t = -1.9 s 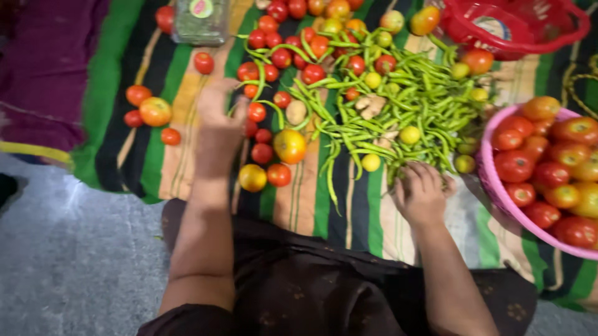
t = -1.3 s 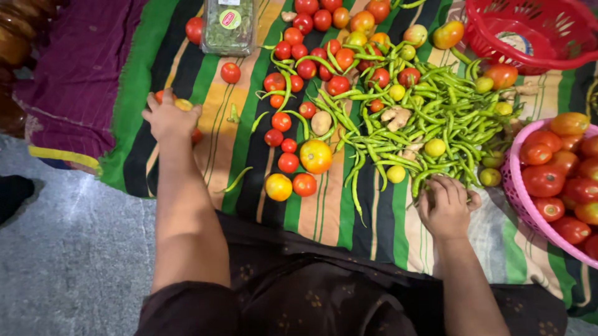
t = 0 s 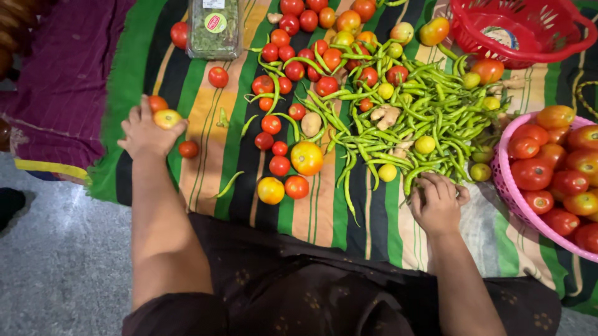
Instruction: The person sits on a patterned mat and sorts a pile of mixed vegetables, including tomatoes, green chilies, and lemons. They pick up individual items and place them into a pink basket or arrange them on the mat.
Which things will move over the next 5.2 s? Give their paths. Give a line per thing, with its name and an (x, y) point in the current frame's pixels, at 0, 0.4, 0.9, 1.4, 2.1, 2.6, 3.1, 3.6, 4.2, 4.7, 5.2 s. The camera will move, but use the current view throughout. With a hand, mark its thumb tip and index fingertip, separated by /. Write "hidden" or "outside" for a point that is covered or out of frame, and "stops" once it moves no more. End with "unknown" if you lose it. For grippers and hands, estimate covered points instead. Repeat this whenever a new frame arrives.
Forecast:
large yellow-orange tomato: (166, 120) (178, 120) (182, 116) (190, 122) (315, 98) (355, 112) stops
medium orange-red tomato: (157, 105) (169, 102) (171, 101) (173, 102) (302, 73) (361, 90) stops
small oval red-orange tomato: (189, 148) (189, 148) (189, 148) (189, 148) (189, 148) (189, 148) (284, 147) (388, 144) (447, 181) stops
left hand: (187, 126)/(143, 95) (196, 128)/(165, 93) (201, 122)/(162, 88) (204, 126)/(186, 100) (324, 107)/(317, 71) (293, 106)/(281, 86) (209, 141)/(203, 134) (383, 155)/(385, 131) (428, 188)/(451, 168) (429, 185)/(438, 165) (429, 185)/(440, 166)
right hand: (416, 190)/(418, 181) (417, 189)/(418, 181) (418, 189)/(420, 182) (421, 193)/(422, 185) (424, 194)/(426, 186) (422, 193)/(424, 186) (423, 190)/(425, 183) (424, 193)/(428, 186) (430, 191)/(452, 177) (433, 190)/(451, 176) (433, 189)/(456, 179)

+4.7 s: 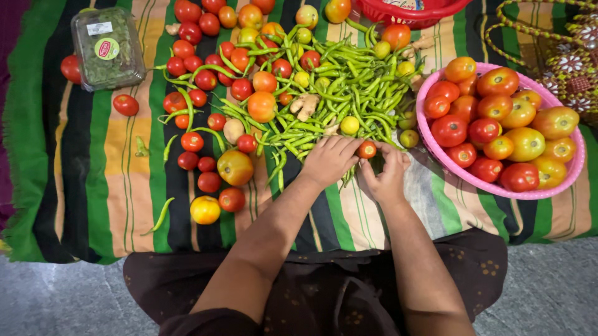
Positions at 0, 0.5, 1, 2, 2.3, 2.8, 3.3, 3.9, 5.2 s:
large yellow-orange tomato: (262, 106) (262, 106) (262, 106) (262, 106) (262, 106) (262, 106) (280, 112) (300, 118) (518, 147)
small oval red-orange tomato: (367, 149) (368, 150) (383, 151) (470, 166) stops
left hand: (357, 159)/(360, 138) (357, 159)/(361, 139) (352, 154)/(356, 142) (351, 156)/(354, 143) (350, 155)/(352, 143) (351, 156)/(353, 143) (274, 130)/(268, 94) (309, 135)/(289, 105) (371, 159)/(374, 138)
right hand: (362, 163)/(374, 146) (362, 161)/(378, 148) (377, 161)/(396, 146) (465, 175)/(481, 152) (472, 179)/(475, 155) (422, 171)/(423, 150) (355, 183)/(349, 162) (363, 180)/(367, 157) (494, 156)/(554, 147)

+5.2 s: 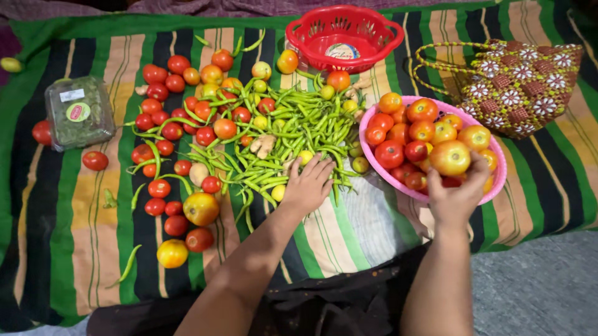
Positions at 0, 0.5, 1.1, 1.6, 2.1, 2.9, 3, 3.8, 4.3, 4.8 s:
large yellow-orange tomato: (450, 158) (458, 134) (445, 138) stops
left hand: (331, 181)/(332, 162) (329, 180)/(333, 163) (328, 179)/(332, 162) (329, 180)/(334, 162) (323, 181)/(331, 162) (277, 157)/(280, 142) (246, 148)/(248, 134) (155, 98)/(150, 88) (170, 77)/(154, 58) (167, 80)/(151, 61)
right hand: (431, 168)/(475, 155) (441, 148)/(482, 134) (447, 156)/(476, 144) (339, 182)/(343, 166) (331, 182)/(335, 168) (329, 182)/(334, 170) (311, 182)/(317, 169) (253, 196)/(249, 181) (257, 201)/(251, 188) (258, 204)/(250, 191)

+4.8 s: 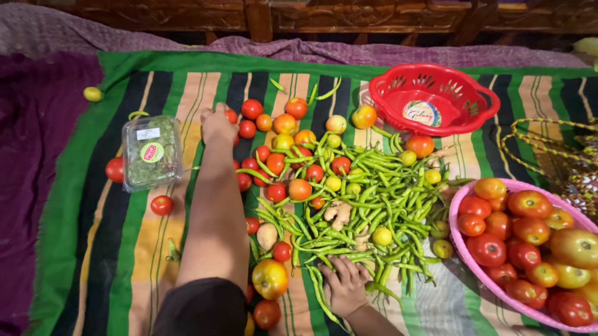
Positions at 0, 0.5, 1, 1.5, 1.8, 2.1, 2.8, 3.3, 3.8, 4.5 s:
large red tomato: (227, 117) (319, 166) (388, 269) (425, 297) (463, 302) (516, 310) outside (565, 206) stops
left hand: (237, 128)/(225, 109) (329, 181)/(312, 148) (396, 286)/(374, 236) (428, 309)/(410, 259) (452, 311)/(442, 262) (478, 310)/(489, 266) (451, 288)/(466, 266) (443, 287)/(464, 271) (443, 289)/(465, 273) (417, 274)/(424, 255)
right hand: (326, 279)/(320, 265) (339, 276)/(335, 262) (386, 281)/(410, 261) (442, 306)/(463, 272) (449, 311)/(466, 272) (481, 309)/(514, 280) (591, 219)/outside (541, 214)/(551, 179) (577, 206)/outside (450, 284)/(460, 281)

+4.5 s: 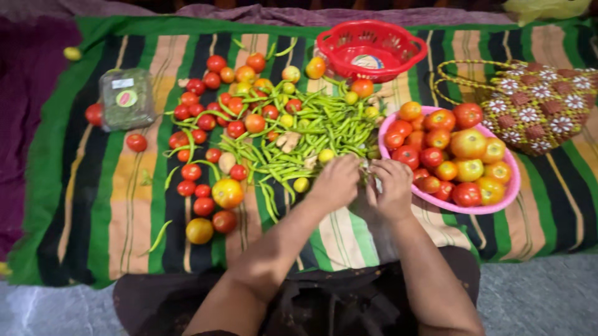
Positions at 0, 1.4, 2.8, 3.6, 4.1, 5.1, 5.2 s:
small red tomato: (238, 172) (244, 167) (359, 166) (413, 141) (406, 136) stops
left hand: (354, 183)/(360, 168) (248, 177)/(247, 160) (332, 192)/(336, 181) (329, 196)/(336, 188) stops
right hand: (370, 176)/(372, 167) (310, 193)/(310, 184) (350, 174)/(369, 163) (403, 152)/(417, 136) (412, 145)/(417, 140) (403, 150)/(407, 135) (403, 151)/(405, 135)

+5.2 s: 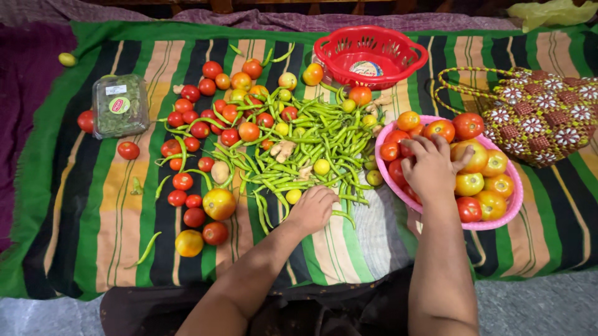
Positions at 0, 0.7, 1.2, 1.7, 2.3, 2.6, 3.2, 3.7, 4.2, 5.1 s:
medium orange-red tomato: (249, 132) (249, 132) (249, 132) (258, 137) (314, 164) (331, 171) (352, 170) (485, 161) (503, 176) (503, 175)
left hand: (330, 207)/(336, 199) (323, 198)/(326, 190) (247, 133)/(235, 129) (271, 149)/(251, 132) (317, 176)/(316, 153) (330, 183)/(328, 163) (326, 191)/(330, 174) stops
right hand: (406, 161)/(407, 143) (330, 186)/(328, 172) (326, 188)/(329, 172) (328, 188)/(329, 173) (323, 185)/(335, 162) (329, 181)/(342, 160) (343, 182)/(356, 157) (467, 170)/(502, 156) (493, 185)/(532, 169) (496, 179)/(523, 170)

